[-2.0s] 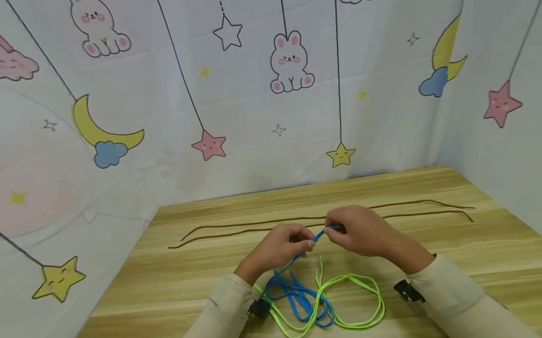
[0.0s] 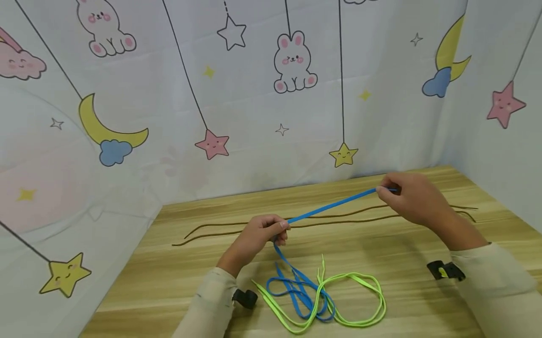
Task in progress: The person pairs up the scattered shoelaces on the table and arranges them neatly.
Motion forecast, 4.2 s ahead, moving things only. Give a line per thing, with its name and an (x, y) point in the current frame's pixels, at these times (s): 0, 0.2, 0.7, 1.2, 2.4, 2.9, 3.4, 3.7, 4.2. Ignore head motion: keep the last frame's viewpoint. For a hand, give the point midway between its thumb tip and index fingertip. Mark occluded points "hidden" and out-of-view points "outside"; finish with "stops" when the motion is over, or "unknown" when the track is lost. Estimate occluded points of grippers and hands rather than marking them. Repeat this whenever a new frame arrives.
blue shoelace: (293, 221) (296, 219) (309, 220) (321, 220) (318, 214) (318, 217) (324, 223) (321, 225) (322, 229)
left hand: (284, 227) (281, 227) (275, 237) (261, 242) (216, 229) (211, 229) (220, 232) (217, 233) (214, 236)
right hand: (373, 193) (378, 189) (396, 185) (408, 192) (416, 200) (420, 203) (420, 209) (417, 212) (421, 214)

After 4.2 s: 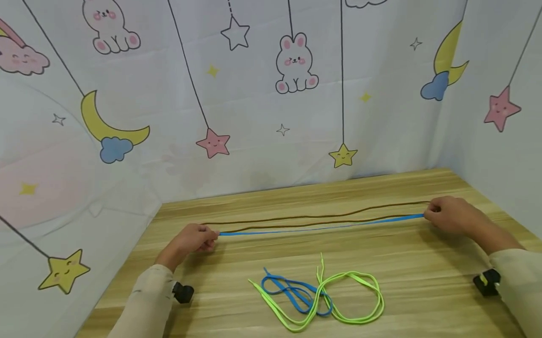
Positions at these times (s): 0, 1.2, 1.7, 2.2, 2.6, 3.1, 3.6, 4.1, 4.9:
blue shoelace: (298, 292) (298, 292) (298, 292) (298, 292) (298, 292) (299, 294) (299, 291) (300, 283) (321, 270)
left hand: (214, 235) (207, 233) (225, 237) (255, 258) (262, 268) (264, 276) (265, 274) (274, 262) (320, 236)
right hand: (419, 214) (425, 216) (417, 212) (393, 215) (382, 220) (374, 224) (361, 227) (352, 232) (331, 245)

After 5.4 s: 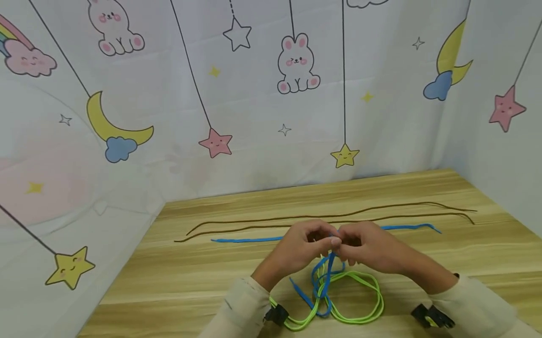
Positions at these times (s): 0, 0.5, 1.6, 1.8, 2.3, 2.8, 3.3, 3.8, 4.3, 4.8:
blue shoelace: (322, 269) (327, 270) (326, 252) (319, 248) (303, 219) (297, 214) (298, 217) (306, 215) (312, 214) (321, 215)
left hand: (332, 237) (333, 249) (314, 235) (307, 234) (292, 225) (279, 218) (276, 221) (269, 223) (248, 223) (234, 223)
right hand: (331, 247) (351, 222) (367, 204) (373, 200) (385, 190) (396, 187) (400, 188) (407, 186) (406, 187) (411, 189)

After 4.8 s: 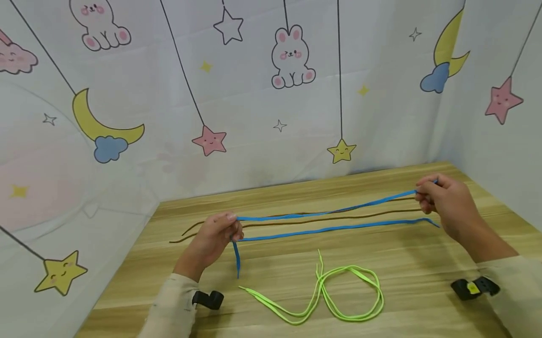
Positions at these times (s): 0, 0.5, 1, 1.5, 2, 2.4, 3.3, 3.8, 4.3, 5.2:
blue shoelace: (318, 213) (324, 205) (325, 213) (322, 221) (325, 235) (324, 243) stops
left hand: (229, 224) (228, 220) (226, 225) (219, 235) (223, 237) (219, 244) (208, 246) (200, 244) (204, 238) (262, 239)
right hand: (409, 185) (417, 187) (417, 195) (412, 203) (413, 214) (414, 220) (417, 220) (419, 216) (418, 212) (396, 217)

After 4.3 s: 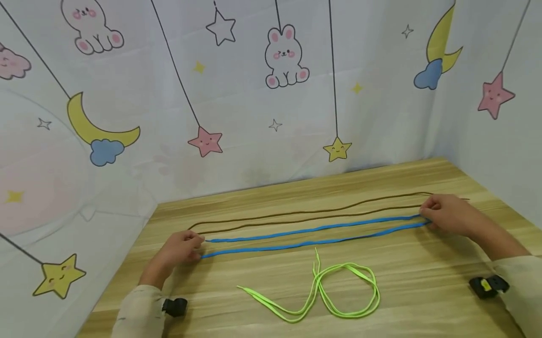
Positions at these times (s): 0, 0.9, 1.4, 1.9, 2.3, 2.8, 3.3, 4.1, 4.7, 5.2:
neon green shoelace: (327, 269) (327, 269) (327, 269) (327, 269) (327, 269) (327, 269) (331, 271) (354, 268) (358, 249) (361, 248)
left hand: (201, 238) (258, 239) (286, 239) (296, 242) (296, 242) (293, 241) (293, 241) (292, 243) (300, 243) (328, 246)
right hand: (413, 209) (391, 214) (382, 217) (364, 229) (353, 250) (354, 267) (359, 272) (382, 255) (375, 233) (373, 227)

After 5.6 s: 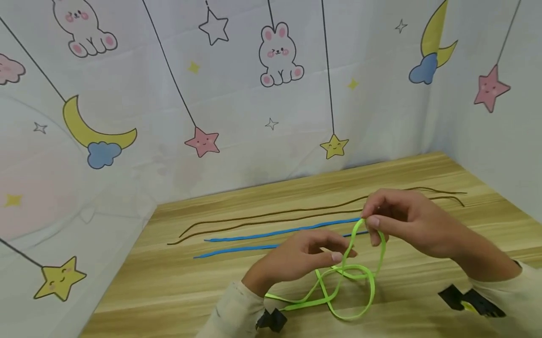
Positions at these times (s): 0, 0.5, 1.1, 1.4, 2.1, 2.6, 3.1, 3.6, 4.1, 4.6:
neon green shoelace: (353, 238) (349, 225) (360, 209) (360, 202) (344, 204) (333, 209) (327, 213) (323, 224) (321, 236) (322, 239)
left hand: (341, 250) (328, 247) (291, 227) (281, 221) (257, 223) (239, 228) (232, 234) (230, 240) (226, 247) (226, 251)
right hand: (362, 221) (367, 210) (385, 199) (392, 195) (392, 192) (389, 195) (389, 194) (389, 204) (391, 215) (397, 220)

